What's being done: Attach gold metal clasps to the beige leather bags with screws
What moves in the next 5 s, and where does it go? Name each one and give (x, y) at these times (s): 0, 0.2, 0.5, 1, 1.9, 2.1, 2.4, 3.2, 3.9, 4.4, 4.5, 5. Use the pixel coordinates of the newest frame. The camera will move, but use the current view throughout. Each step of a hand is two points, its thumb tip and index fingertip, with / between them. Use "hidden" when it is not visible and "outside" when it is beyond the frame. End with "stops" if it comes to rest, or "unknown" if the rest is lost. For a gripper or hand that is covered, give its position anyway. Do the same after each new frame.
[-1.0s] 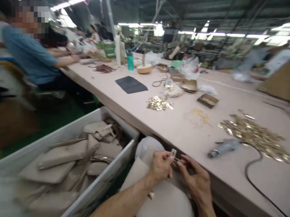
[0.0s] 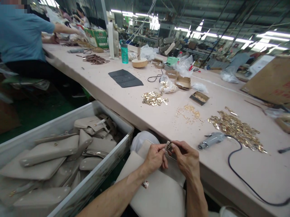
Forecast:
beige leather bag: (154, 186) (153, 186) (153, 186) (153, 186) (154, 185) (154, 185) (154, 185) (155, 189) (157, 184) (159, 175) (158, 175) (166, 172)
grey corded electric screwdriver: (212, 140) (212, 140) (212, 140) (212, 140) (212, 140) (212, 140) (212, 140) (212, 140) (212, 140) (210, 140) (214, 139) (226, 139)
right hand: (173, 145)/(172, 143) (170, 144)/(169, 143) (171, 144)/(170, 143) (172, 144)/(171, 143) (171, 146)/(169, 143) (171, 146)/(168, 143) (171, 146)/(169, 144) (171, 146)/(171, 145) (193, 145)/(195, 143) (208, 134)/(219, 138) unknown

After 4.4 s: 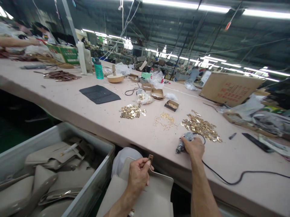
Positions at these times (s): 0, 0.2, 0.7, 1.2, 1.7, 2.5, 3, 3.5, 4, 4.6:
beige leather bag: (143, 196) (142, 195) (150, 189) (151, 183) (153, 178) (154, 179) (153, 180) (154, 181) (154, 182) (152, 185)
grey corded electric screwdriver: (185, 142) (187, 141) (195, 138) (188, 128) (185, 129) (185, 128) (185, 129) stops

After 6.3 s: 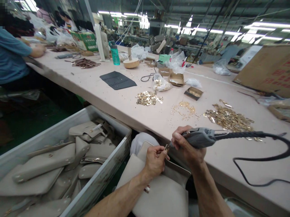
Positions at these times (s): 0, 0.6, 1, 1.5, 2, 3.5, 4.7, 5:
beige leather bag: (158, 187) (158, 191) (157, 192) (161, 178) (164, 165) (165, 165) (158, 186) (157, 187)
grey corded electric screwdriver: (195, 139) (231, 139) (228, 132) (223, 116) hidden (203, 115) (208, 147) (203, 148)
right hand: (175, 136)/(178, 138) (214, 141)/(207, 137) (226, 124)/(225, 125) (225, 109)/(226, 110) unknown

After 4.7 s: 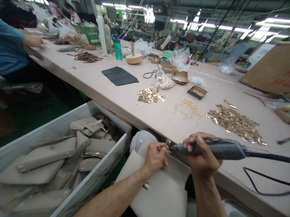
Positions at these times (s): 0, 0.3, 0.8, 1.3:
beige leather bag: (156, 184) (155, 185) (155, 188) (154, 191)
grey corded electric screwdriver: (211, 149) (205, 150) (199, 153) (193, 148)
gold metal clasp: (168, 144) (167, 144) (168, 146) (167, 155)
right hand: (199, 140)/(200, 140) (194, 140)/(195, 141) (181, 145)/(185, 143) (174, 147)/(177, 147)

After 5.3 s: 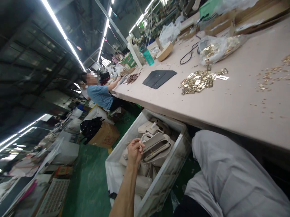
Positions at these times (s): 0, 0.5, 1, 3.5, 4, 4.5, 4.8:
beige leather bag: (154, 146) (184, 186) outside hidden hidden outside outside
left hand: (142, 140)/(140, 140) (153, 172)/(158, 162) outside/(276, 202) unknown

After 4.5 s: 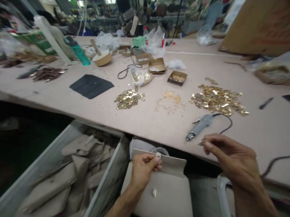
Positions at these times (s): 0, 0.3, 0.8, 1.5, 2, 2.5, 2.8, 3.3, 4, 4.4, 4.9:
beige leather bag: (161, 188) (158, 191) (154, 193) (155, 193) (154, 194) (154, 194) (155, 195) (157, 197) (158, 200) (157, 200) (154, 202)
gold metal clasp: (197, 138) (162, 159) (158, 162) (158, 163) (158, 163) (158, 162) (158, 164) (157, 166) (158, 163) (159, 162) (154, 154)
left hand: (160, 158)/(159, 161) (160, 161)/(162, 159) (160, 164)/(163, 162) (161, 165)/(164, 161) (161, 166)/(164, 163) (162, 163)/(163, 165) (160, 164)/(160, 165) (158, 164)/(152, 161) (159, 162)/(157, 162) (157, 162)/(158, 156) (157, 155)/(158, 150)

